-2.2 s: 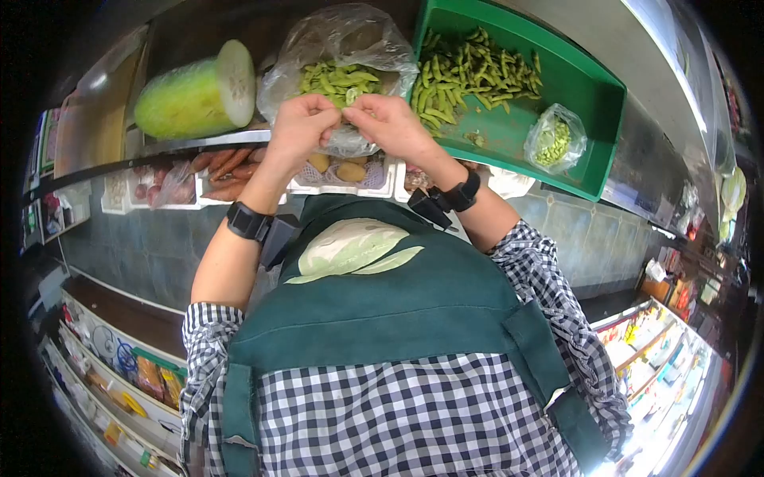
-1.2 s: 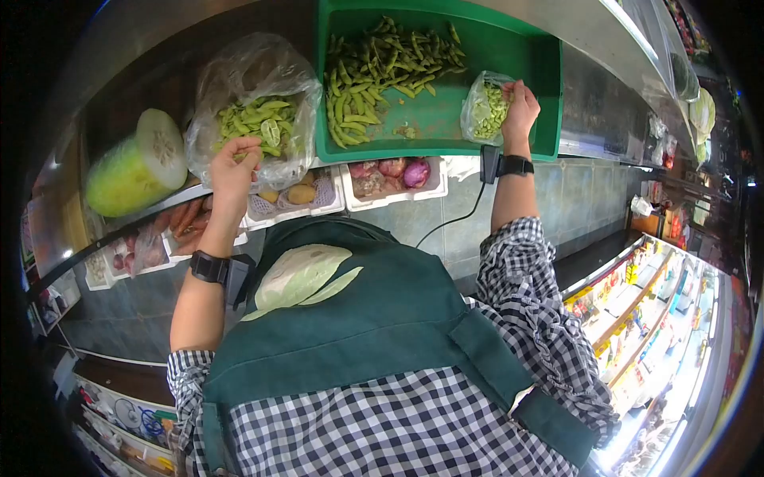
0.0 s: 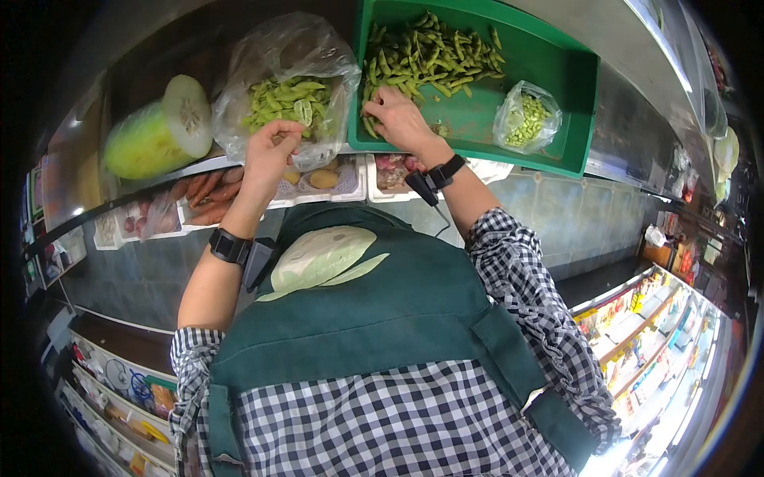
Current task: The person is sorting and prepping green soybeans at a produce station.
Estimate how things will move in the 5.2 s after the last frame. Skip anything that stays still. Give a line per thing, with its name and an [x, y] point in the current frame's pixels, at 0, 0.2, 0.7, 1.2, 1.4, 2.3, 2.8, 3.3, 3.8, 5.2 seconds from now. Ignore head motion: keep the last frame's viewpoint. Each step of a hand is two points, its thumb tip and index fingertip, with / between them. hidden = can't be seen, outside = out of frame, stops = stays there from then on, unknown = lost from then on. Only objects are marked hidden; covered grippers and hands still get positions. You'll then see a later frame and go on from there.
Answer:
green soybean pod: hidden hidden hidden hidden hidden [303, 126] [299, 128] [304, 140] [276, 116] hidden
left hand: [297, 133]/[302, 126] [292, 138]/[296, 131] [298, 139]/[302, 134] [302, 139]/[307, 134] [303, 137]/[308, 133] [294, 118]/[292, 124] [291, 117]/[293, 123] [301, 123]/[308, 137] [292, 109]/[289, 101] [296, 117]/[298, 120]
right hand: [379, 120]/[373, 109] [390, 101]/[390, 95] [397, 118]/[397, 112] [378, 112]/[385, 107] [385, 113]/[389, 112] [312, 128]/[320, 125] [303, 125]/[308, 124] [304, 148]/[315, 141] [388, 110]/[385, 112] [316, 125]/[325, 123]

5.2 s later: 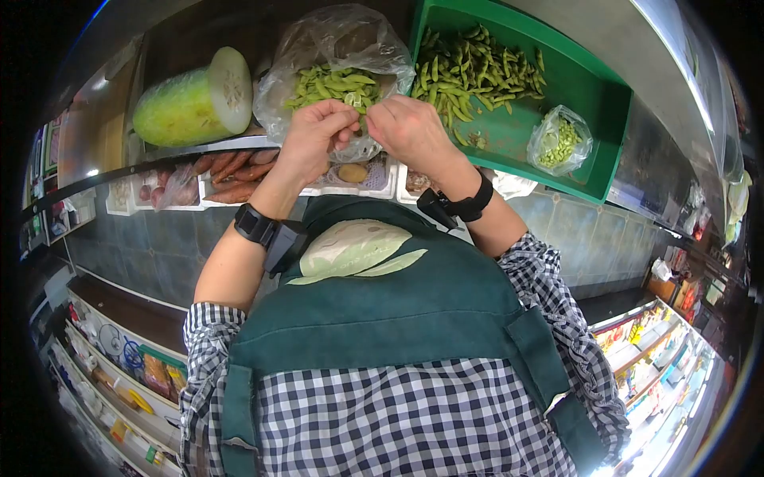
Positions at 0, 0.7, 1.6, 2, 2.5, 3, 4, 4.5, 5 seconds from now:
green soybean pod: [363, 119] [351, 120] [349, 113] [348, 116] hidden hidden hidden hidden hidden
green soybean pod: hidden hidden [469, 139] [469, 139] [430, 127] [381, 113] [346, 122] [349, 122] [355, 124]
left hand: [353, 108]/[355, 112] [344, 106]/[344, 105] [339, 101]/[336, 102] [339, 103]/[340, 100] [358, 114]/[362, 102] [366, 103]/[371, 111] [340, 117]/[341, 123] [343, 128]/[347, 127] [349, 109]/[348, 119]
right hand: [373, 119]/[383, 119] [358, 114]/[366, 112] [361, 105]/[357, 112] [376, 110]/[368, 110] [462, 134]/[467, 131] [378, 117]/[388, 108] [359, 132]/[367, 131] [351, 118]/[363, 129] [347, 123]/[354, 136]

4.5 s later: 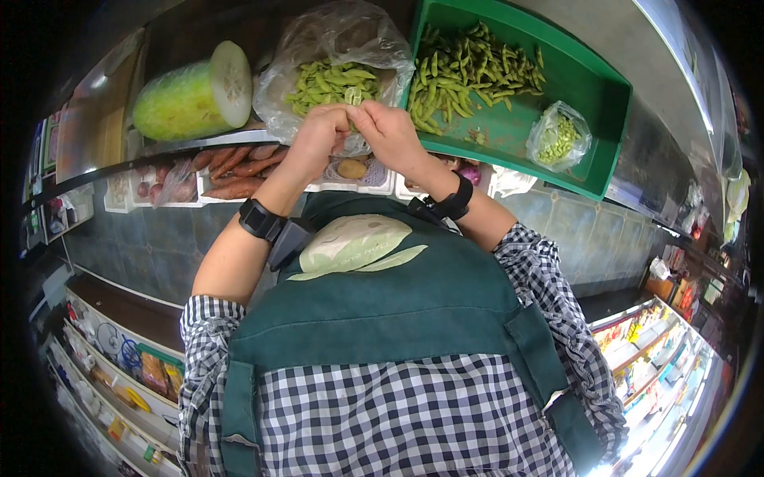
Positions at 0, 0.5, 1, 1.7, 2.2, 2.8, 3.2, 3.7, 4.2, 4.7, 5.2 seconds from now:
green soybean pod: [350, 114] [356, 116] [371, 114] hidden hidden hidden hidden hidden hidden hidden hidden
green soybean pod: hidden hidden hidden hidden hidden [394, 109] [364, 105] [349, 113] [352, 115] [353, 119] hidden
left hand: [344, 121]/[348, 120] [350, 102]/[349, 111] [358, 92]/[359, 104] [345, 102]/[341, 86] [355, 112]/[357, 98] [382, 108]/[386, 109] [350, 98]/[355, 98] [340, 104]/[339, 105] [342, 111]/[343, 108] [349, 106]/[350, 112] [336, 105]/[338, 91]
right hand: [352, 110]/[364, 123] [348, 115]/[354, 129] [376, 110]/[370, 117] [448, 110]/[450, 107] [452, 114]/[457, 109] [404, 108]/[411, 105] [375, 107]/[376, 102] [360, 116]/[370, 114] [362, 106]/[364, 119] [357, 115]/[362, 116] [447, 112]/[458, 112]

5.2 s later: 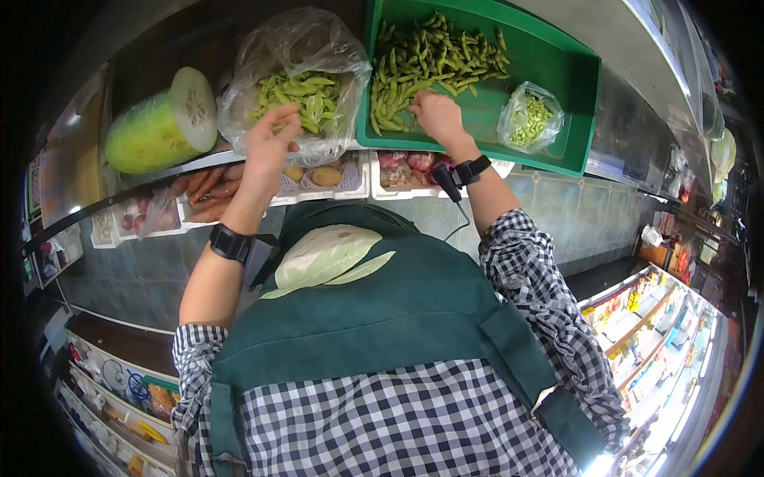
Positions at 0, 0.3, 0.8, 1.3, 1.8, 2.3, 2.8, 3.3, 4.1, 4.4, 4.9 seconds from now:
green soybean pod: hidden hidden [333, 114] [310, 123] [307, 127] [310, 128] hidden hidden hidden hidden hidden
green soybean pod: hidden hidden hidden hidden hidden hidden hidden hidden hidden [356, 112] [318, 120]
left hand: [295, 117]/[296, 103] [306, 118]/[310, 106] [325, 108]/[328, 115] [298, 116]/[301, 119] [301, 125]/[300, 127] [304, 123]/[305, 128] [315, 113]/[317, 120] [317, 118]/[318, 124] [315, 122]/[317, 127] [337, 112]/[340, 115] [304, 109]/[310, 113]
right hand: [410, 107]/[422, 106] [418, 113]/[427, 109] [332, 117]/[341, 108] [330, 129]/[332, 124] [324, 133]/[327, 131] [317, 130]/[324, 137] [368, 109]/[358, 114] [401, 121]/[404, 117] [419, 121]/[423, 116] [363, 115]/[371, 106] [327, 119]/[337, 114]

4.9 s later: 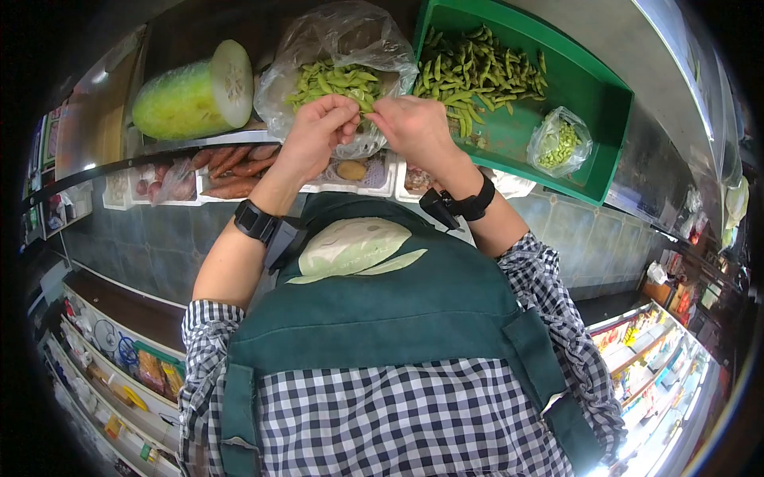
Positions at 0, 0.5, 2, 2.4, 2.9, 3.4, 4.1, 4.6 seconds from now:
handful of shelled soybeans: hidden hidden hidden [386, 132] [403, 130] hidden hidden hidden
left hand: [352, 101]/[357, 106] [353, 105]/[355, 108] [354, 95]/[355, 110] [366, 97]/[366, 112] [373, 101]/[372, 112] [371, 110]/[368, 92] [375, 117]/[378, 107] [380, 115]/[382, 109]
right hand: [373, 115]/[384, 111] [378, 113]/[383, 113] [357, 115]/[365, 123] [371, 111]/[372, 121] [395, 111]/[390, 120] [421, 113]/[429, 114] [427, 115]/[434, 114] [412, 102]/[413, 101]

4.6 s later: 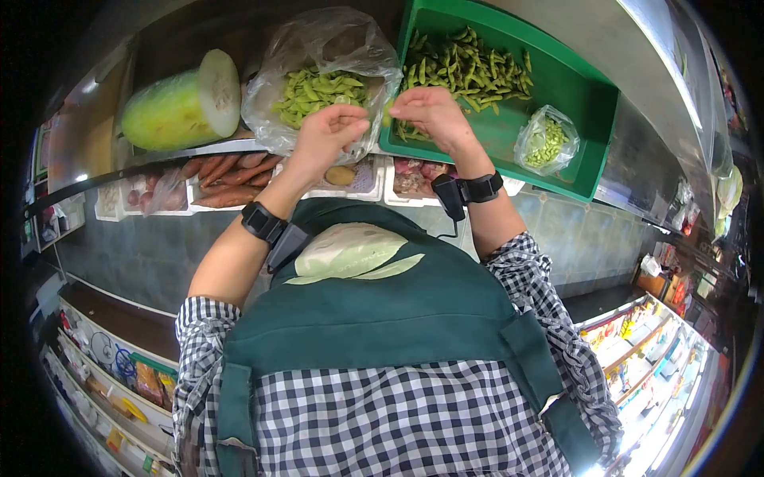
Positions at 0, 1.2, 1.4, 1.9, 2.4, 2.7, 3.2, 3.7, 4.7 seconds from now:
green soybean pod: [388, 116] [339, 113] [334, 118] hidden hidden hidden hidden hidden hidden
green soybean pod: hidden hidden hidden hidden hidden hidden [367, 99] [337, 107] [336, 107]
left hand: [366, 121]/[368, 115] [331, 108]/[324, 115] [327, 114]/[323, 120] [327, 111]/[326, 116] [346, 118]/[347, 120] [350, 119]/[351, 121] [354, 99]/[366, 103] [327, 102]/[329, 109] [328, 106]/[331, 106]
right hand: [397, 107]/[398, 105] [341, 106]/[353, 120] [342, 112]/[350, 124] [424, 108]/[426, 114] [422, 110]/[422, 105] [429, 97]/[432, 92] [381, 98]/[376, 97] [348, 111]/[349, 102] [345, 102]/[350, 111]

